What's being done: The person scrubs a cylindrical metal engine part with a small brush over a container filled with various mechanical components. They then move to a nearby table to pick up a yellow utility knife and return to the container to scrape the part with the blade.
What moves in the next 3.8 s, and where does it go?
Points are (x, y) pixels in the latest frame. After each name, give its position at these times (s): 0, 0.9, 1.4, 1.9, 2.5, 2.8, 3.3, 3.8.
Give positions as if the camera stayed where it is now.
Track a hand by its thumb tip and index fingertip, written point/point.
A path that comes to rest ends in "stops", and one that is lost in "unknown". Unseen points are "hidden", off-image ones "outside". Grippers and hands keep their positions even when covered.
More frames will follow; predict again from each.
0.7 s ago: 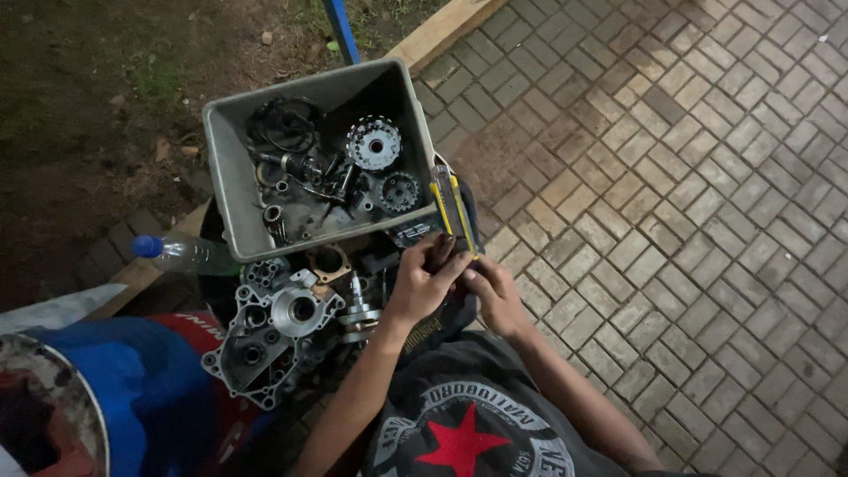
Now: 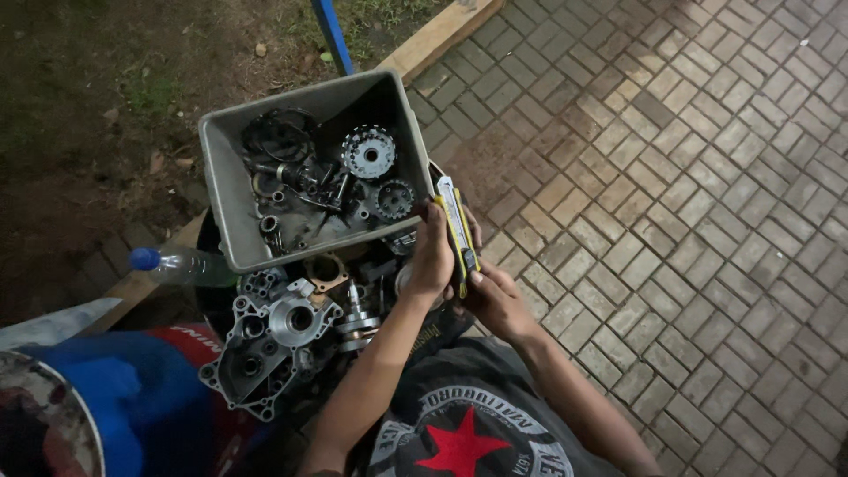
yellow utility knife: (457, 233) (494, 253) (478, 264) (473, 245) (464, 256) (467, 258) (472, 257) (474, 265)
small dark cylindrical metal part: (432, 209) (477, 263) (455, 264) (437, 252) (416, 255) (408, 250) (421, 247) (431, 253)
left hand: (445, 196)/(481, 213) (513, 269)/(507, 249) (486, 265)/(488, 266) (437, 232)/(456, 236) (417, 262)/(418, 256) (412, 262)/(416, 262) (423, 259)/(424, 262) (439, 260)/(433, 268)
right hand: (472, 279)/(454, 262) (482, 291)/(470, 300) (478, 297)/(472, 298) (472, 280)/(467, 274) (473, 275)/(467, 272) (480, 284)/(466, 263) (490, 280)/(485, 271) (487, 291)/(476, 271)

